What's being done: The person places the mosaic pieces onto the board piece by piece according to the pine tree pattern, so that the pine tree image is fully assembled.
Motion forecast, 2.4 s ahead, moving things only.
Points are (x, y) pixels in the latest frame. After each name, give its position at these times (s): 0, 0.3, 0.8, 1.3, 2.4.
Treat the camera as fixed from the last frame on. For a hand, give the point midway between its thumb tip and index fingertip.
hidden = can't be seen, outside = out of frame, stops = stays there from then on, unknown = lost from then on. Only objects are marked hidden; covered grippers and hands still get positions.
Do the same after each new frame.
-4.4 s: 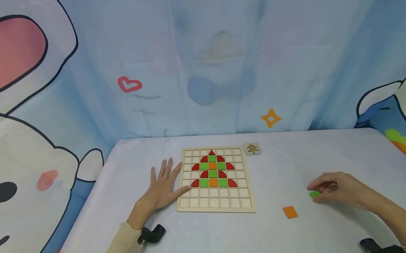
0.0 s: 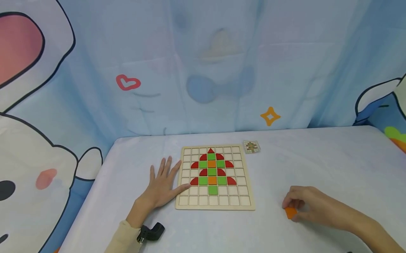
orange square mosaic piece: (291, 212) (292, 212) (253, 203) (215, 199) hidden
right hand: (296, 211) (297, 213) (260, 202) (222, 196) unknown

